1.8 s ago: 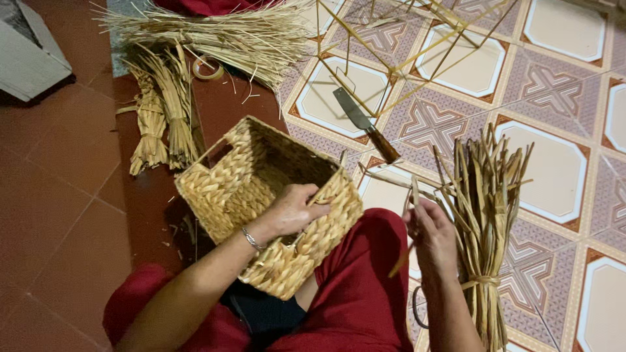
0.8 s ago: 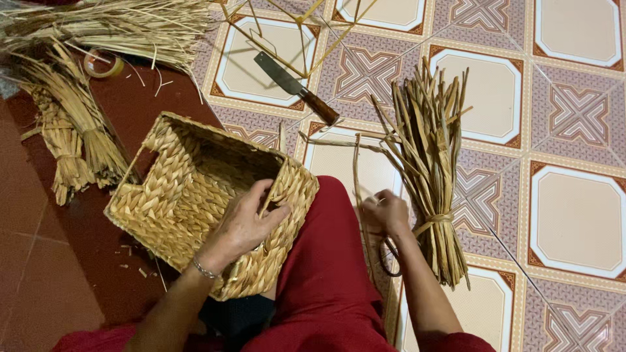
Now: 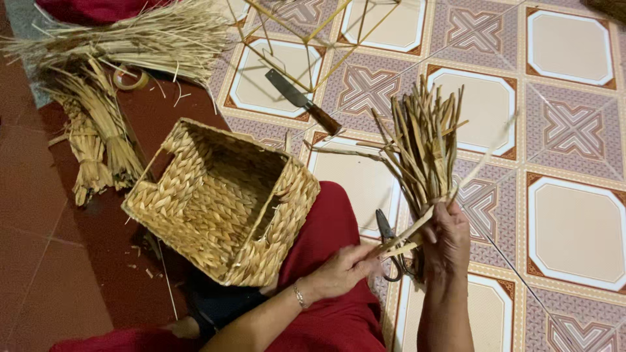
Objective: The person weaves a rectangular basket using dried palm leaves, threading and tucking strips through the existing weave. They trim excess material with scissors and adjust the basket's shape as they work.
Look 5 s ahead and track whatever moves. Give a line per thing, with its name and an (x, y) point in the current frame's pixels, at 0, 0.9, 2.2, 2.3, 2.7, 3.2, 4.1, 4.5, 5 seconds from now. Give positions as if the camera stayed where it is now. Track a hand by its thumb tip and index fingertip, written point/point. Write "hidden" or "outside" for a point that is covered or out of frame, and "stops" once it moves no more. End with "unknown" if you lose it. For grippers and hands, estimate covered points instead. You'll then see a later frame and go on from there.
metal scissors: (393, 249) (393, 249) (384, 242) (393, 238) (381, 228) (386, 224) (379, 245) stops
long dried leaf strip: (440, 203) (363, 203) (344, 212) (343, 211) (348, 216) (348, 218) (338, 235) (362, 228) (309, 208)
short dried leaf strip: (401, 249) (393, 227) (393, 214) (371, 238) (343, 191) stops
left hand: (375, 262)/(380, 251) (305, 238)/(314, 231) (300, 256)/(305, 269) (302, 257)/(307, 267) (307, 262)/(308, 268) (308, 264)/(307, 270) (314, 266)/(315, 271) (302, 256)/(299, 242) (289, 202)/(277, 200)
right hand: (438, 203)/(434, 202) (377, 220)/(380, 213) (389, 254)/(398, 242) (392, 247)/(396, 233) (391, 230)/(381, 244) (390, 221)/(391, 239) (373, 216)/(367, 214) (355, 199)/(345, 197) (312, 214)/(312, 209)

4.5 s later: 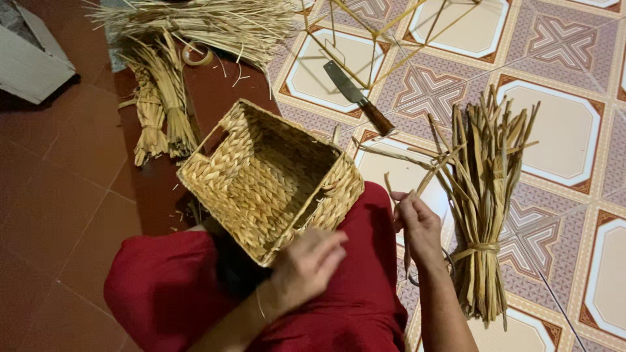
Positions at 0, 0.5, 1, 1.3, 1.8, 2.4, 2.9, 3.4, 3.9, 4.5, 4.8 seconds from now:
woven rectangular basket: (270, 182) (274, 185) (253, 197) (231, 192) (230, 191) (248, 183) (253, 185) stops
long dried leaf strip: (405, 235) (353, 205) (311, 190) (267, 178) (272, 173) (323, 177) (328, 185) (332, 184) (336, 190) stops
left hand: (343, 251)/(341, 237) (335, 196)/(323, 192) (285, 184)/(281, 177) (264, 175)/(263, 169) (280, 169)/(275, 169) (312, 170)/(320, 176) (327, 184)/(331, 179) (327, 182)/(329, 178) (321, 184)/(318, 185) (322, 187)/(328, 182) (323, 185)/(317, 186)
right hand: (401, 203)/(391, 200) (355, 211)/(356, 207) (315, 199)/(312, 185) (279, 185)/(267, 174) (283, 186)/(268, 170) (327, 191)/(322, 175) (335, 195)/(331, 182) (340, 189)/(340, 185) (343, 194)/(346, 186) (340, 192)/(341, 190) (344, 194)/(351, 192)

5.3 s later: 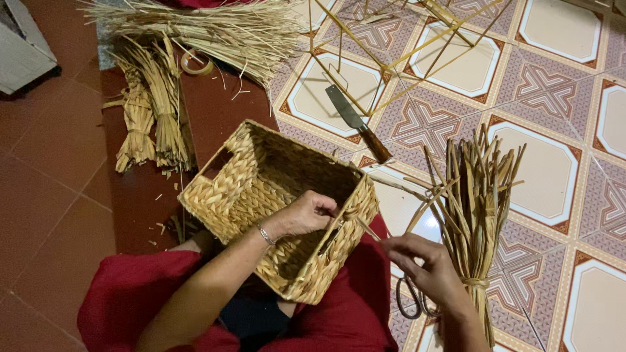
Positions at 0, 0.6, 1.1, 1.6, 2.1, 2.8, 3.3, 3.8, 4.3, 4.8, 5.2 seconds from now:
long dried leaf strip: (368, 230) (363, 239) (345, 220) (341, 217) (329, 209) (333, 210) (334, 211) (335, 210) (335, 211) (351, 231) (360, 251)
left hand: (336, 223)/(339, 222) (333, 220)/(335, 227) (336, 226)/(333, 199) (338, 225)/(335, 210) (321, 205)/(331, 201) (332, 219)/(339, 210) (331, 223)/(338, 218) (335, 221)/(339, 214) (335, 221)/(341, 216) (333, 222)/(339, 212) (333, 219)/(343, 222)
right hand: (390, 254)/(382, 245) (381, 265)/(383, 267) (352, 226)/(368, 243) (350, 215)/(356, 229) (347, 265)/(344, 263) (352, 229)/(356, 224) (350, 227)/(361, 226) (351, 228)/(360, 227) (353, 227)/(357, 224) (367, 245)/(366, 248) (381, 281)/(381, 280)

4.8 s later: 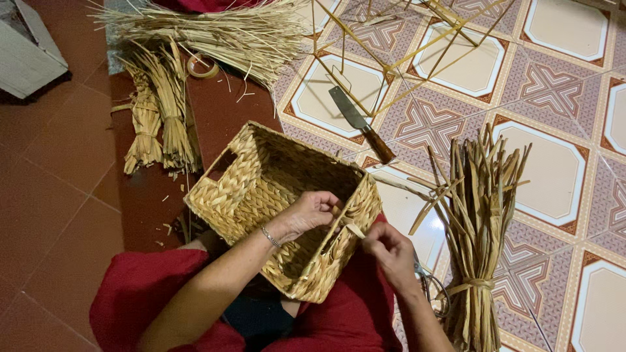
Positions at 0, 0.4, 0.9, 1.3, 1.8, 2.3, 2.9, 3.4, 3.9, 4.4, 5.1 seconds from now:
long dried leaf strip: (354, 229) (363, 249) (351, 238) (350, 247) (365, 262) (363, 198) (340, 215) (340, 219) (321, 214) (325, 211) (326, 217)
left hand: (336, 220)/(342, 210) (337, 217)/(346, 219) (344, 235)/(343, 228) (344, 226)/(344, 226) (341, 234)/(337, 231) (336, 234)/(336, 233) (327, 211)/(326, 219) (325, 209)/(328, 203) (318, 206)/(308, 173) (316, 208)/(314, 211) (330, 226)/(328, 217)
right hand: (370, 243)/(369, 246) (384, 279)/(384, 278) (355, 247)/(358, 257) (351, 259)/(349, 272) (373, 256)/(361, 261) (355, 241)/(349, 230) (357, 241)/(361, 228) (345, 236)/(351, 232) stops

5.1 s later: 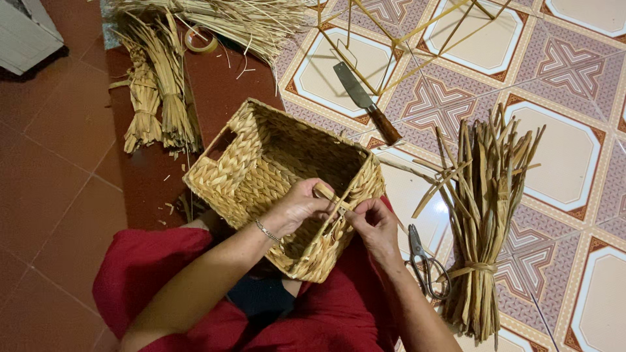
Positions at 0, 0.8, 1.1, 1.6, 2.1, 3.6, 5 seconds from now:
long dried leaf strip: (331, 196) (332, 194) (331, 193) (351, 217) (362, 244) (336, 216) (331, 201)
left hand: (334, 205)/(332, 196) (342, 211)/(336, 200) (339, 206)/(338, 200) (336, 206)/(339, 198) (329, 201)/(343, 209) (328, 211)/(337, 206) (321, 202)/(325, 198)
right hand: (349, 214)/(357, 214) (350, 215)/(356, 213) (351, 218)/(352, 212) (371, 227)/(370, 230) (399, 272)/(387, 278) (355, 228)/(343, 213) (342, 229)/(353, 231)

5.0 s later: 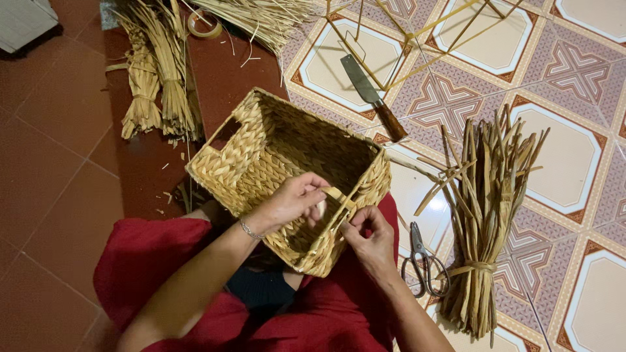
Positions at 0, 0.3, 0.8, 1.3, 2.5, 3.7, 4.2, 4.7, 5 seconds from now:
long dried leaf strip: (335, 197) (335, 200) (342, 202) (338, 202) (359, 247) (328, 192) (332, 192) (337, 199) (336, 197)
left hand: (324, 197)/(328, 193) (334, 213)/(339, 201) (342, 216)/(336, 207) (339, 223)/(343, 195) (348, 232)/(340, 219) (330, 184)/(331, 196) (332, 221)/(333, 216) (335, 225)/(335, 218) (338, 214)/(335, 214)
right hand: (344, 225)/(355, 228) (342, 225)/(352, 224) (344, 226)/(349, 222) (346, 228)/(348, 222) (358, 241)/(360, 251) (361, 240)/(361, 231) (346, 230)/(344, 226) (343, 222)/(356, 218) (350, 224)/(353, 220)

